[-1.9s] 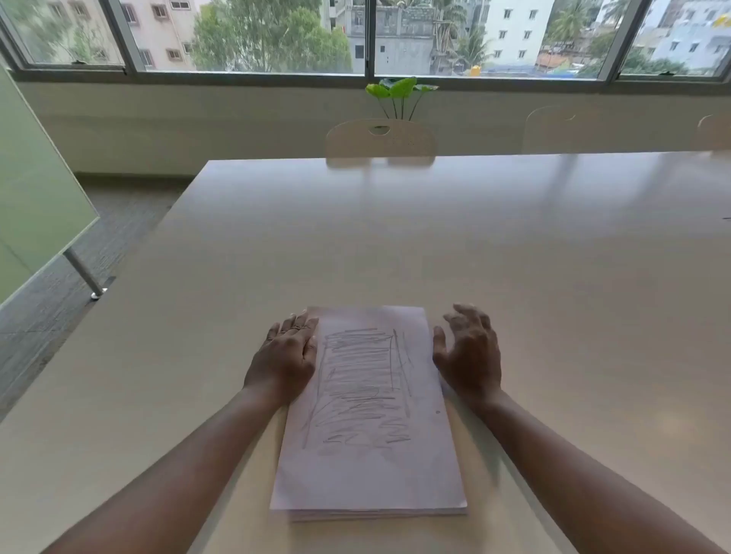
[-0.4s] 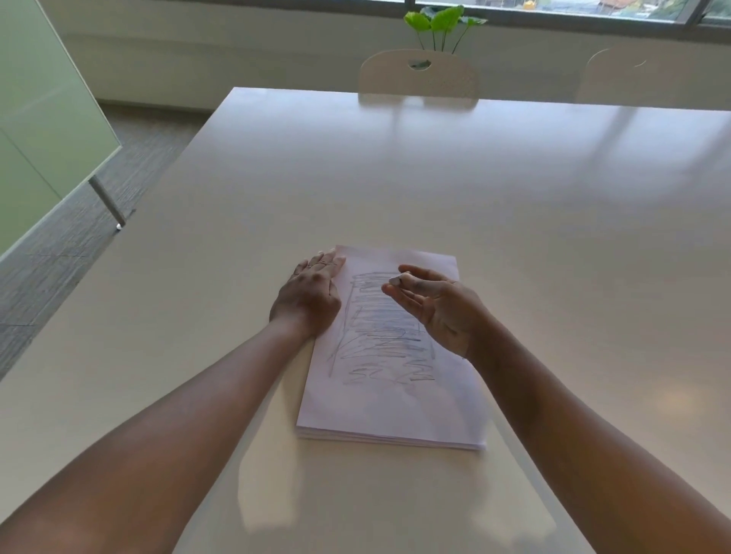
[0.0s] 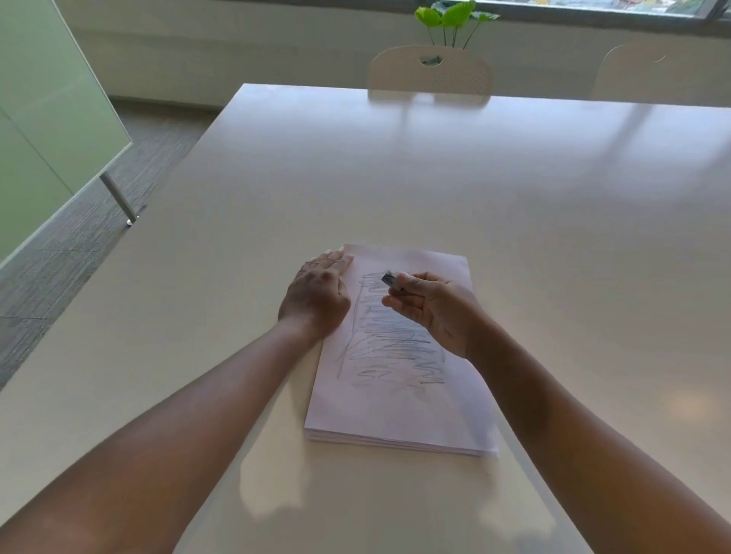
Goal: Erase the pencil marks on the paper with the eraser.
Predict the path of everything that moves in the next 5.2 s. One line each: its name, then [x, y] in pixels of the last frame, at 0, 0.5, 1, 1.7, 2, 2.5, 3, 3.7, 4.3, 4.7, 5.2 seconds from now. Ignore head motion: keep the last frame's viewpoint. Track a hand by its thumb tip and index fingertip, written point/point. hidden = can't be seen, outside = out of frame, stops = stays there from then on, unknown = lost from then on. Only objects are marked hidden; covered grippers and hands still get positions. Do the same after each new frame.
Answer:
small eraser: [391, 280] [372, 283] [368, 277] [369, 279] [366, 271] [364, 269] [362, 273] [361, 277] [360, 275] [363, 271] [366, 268]
left hand: [333, 276]/[344, 248] [337, 282]/[349, 247] [338, 285]/[351, 249] [341, 266]/[362, 233] [346, 264]/[370, 236] stops
right hand: [399, 276]/[394, 282] [377, 281]/[386, 287] [372, 270]/[368, 271] [373, 275]/[366, 275] [375, 270]/[366, 272] [374, 267]/[367, 272] [369, 272]/[365, 276] [366, 274]/[362, 277] [365, 274]/[361, 275] [371, 269]/[364, 270] [374, 267]/[366, 269]

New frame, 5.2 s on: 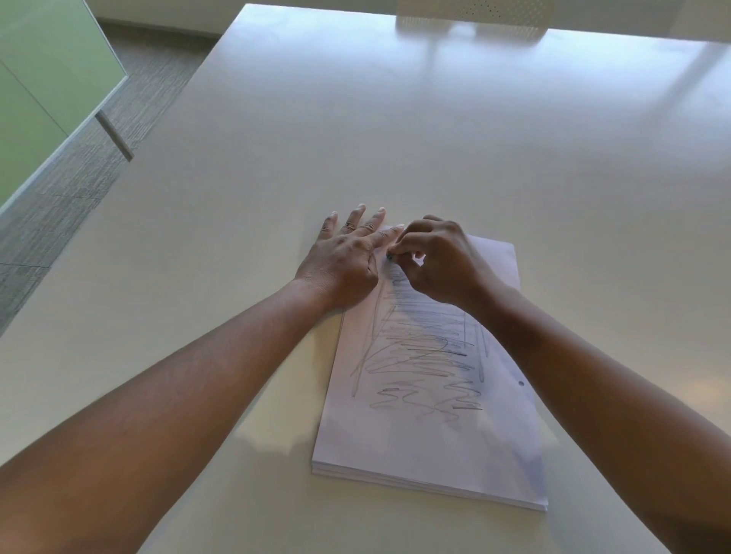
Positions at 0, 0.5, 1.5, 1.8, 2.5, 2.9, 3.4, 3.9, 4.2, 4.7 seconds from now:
small eraser: [391, 256] [383, 271] [396, 262] [396, 262] [386, 278] [387, 271] [386, 280] [385, 294] [386, 262] [378, 274]
left hand: [367, 248]/[398, 216] [368, 249]/[397, 215] [403, 320]/[387, 233] [405, 336]/[387, 234] stops
right hand: [400, 254]/[391, 257] [390, 270]/[387, 272] [405, 258]/[394, 263] [404, 260]/[394, 266] [395, 275]/[388, 278] [394, 270]/[389, 272] [392, 280]/[389, 283] [391, 293]/[391, 297] [394, 261]/[388, 270] [384, 274]/[379, 279]

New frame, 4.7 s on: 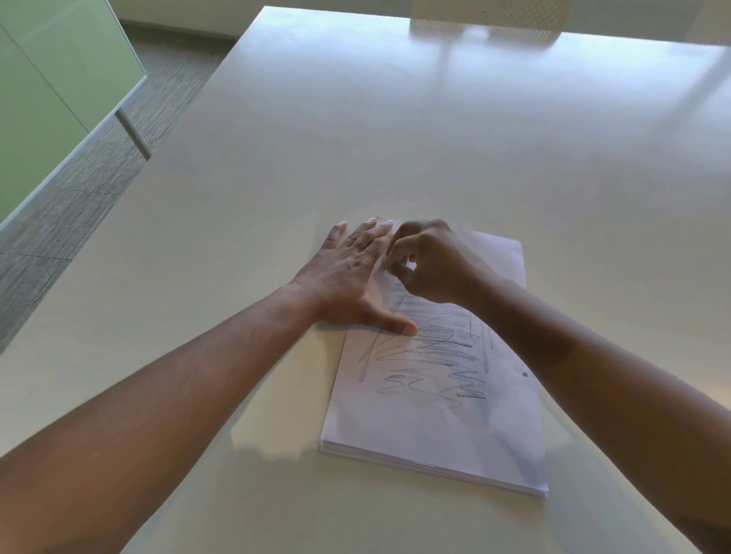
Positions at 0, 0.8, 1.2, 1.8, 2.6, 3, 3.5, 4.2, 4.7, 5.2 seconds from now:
small eraser: [387, 266] [397, 261] [397, 266] [392, 279] [385, 300] [379, 316] [381, 301] [386, 298] [388, 292] [390, 283]
left hand: [415, 327]/[394, 223] [415, 326]/[394, 225] [415, 326]/[393, 226] [414, 329]/[395, 224] [415, 354]/[392, 238] stops
right hand: [393, 267]/[388, 271] [403, 261]/[395, 267] [403, 266]/[400, 271] [403, 278]/[395, 282] [396, 300]/[388, 305] [395, 317]/[387, 324] [394, 301]/[386, 307] [396, 297]/[391, 304] [396, 292]/[391, 298] [397, 285]/[393, 289]

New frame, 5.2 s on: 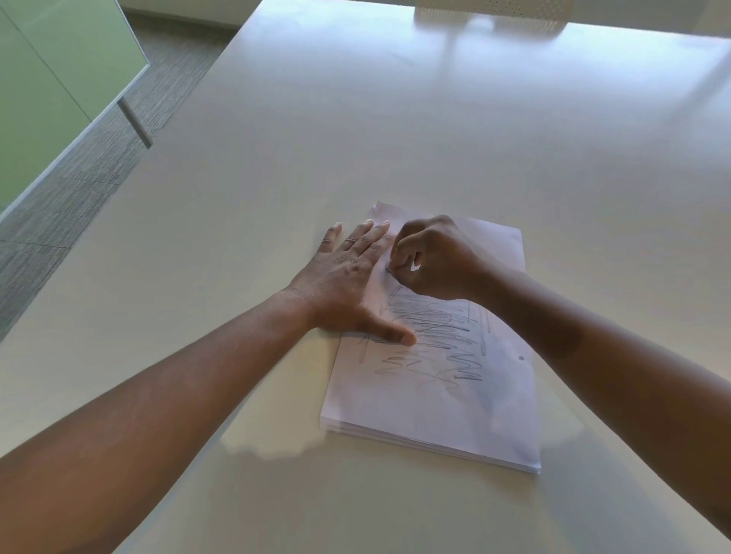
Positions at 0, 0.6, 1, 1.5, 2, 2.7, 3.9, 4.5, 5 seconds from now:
small eraser: [389, 268] [389, 272] [391, 289] [391, 290] [391, 290] [366, 349] [361, 333] [360, 360] [361, 362]
left hand: [414, 337]/[392, 224] [413, 337]/[391, 225] [413, 336]/[390, 227] [406, 364]/[388, 248] [404, 393]/[382, 265] [401, 397]/[380, 266] stops
right hand: [397, 270]/[393, 274] [394, 271]/[389, 275] [396, 287]/[389, 293] [395, 285]/[390, 291] [397, 286]/[391, 294] [380, 349]/[371, 356] [370, 329]/[368, 337] [369, 357]/[369, 363] [368, 361]/[370, 363]

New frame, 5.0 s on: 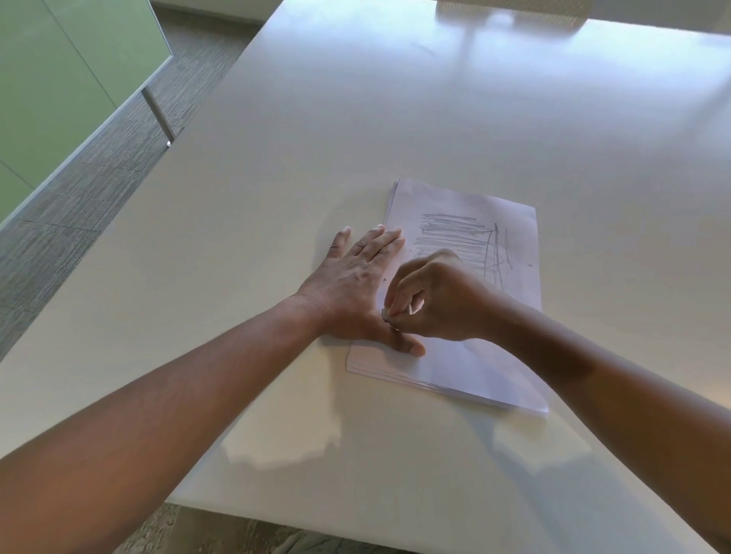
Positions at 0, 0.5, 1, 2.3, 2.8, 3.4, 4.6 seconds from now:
small eraser: [386, 315] [384, 305] [388, 309] [396, 276] [393, 299] [388, 282] [402, 301]
right hand: [392, 314]/[394, 316] [389, 308]/[391, 308] [391, 311]/[394, 310] [403, 276]/[404, 282] [398, 299]/[404, 304] [395, 282]/[397, 287] [409, 302]/[409, 305]

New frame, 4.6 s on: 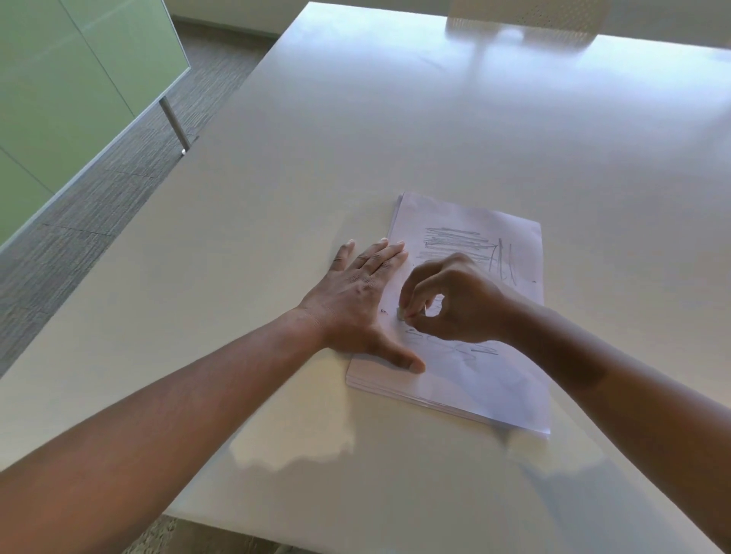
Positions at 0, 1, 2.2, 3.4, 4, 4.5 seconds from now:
small eraser: [403, 316] [403, 300] [405, 299] [415, 329] [404, 300] [411, 334]
right hand: [411, 317]/[411, 320] [409, 301]/[409, 303] [411, 301]/[412, 304] [424, 328]/[423, 332] [412, 300]/[412, 307] [420, 334]/[418, 336]

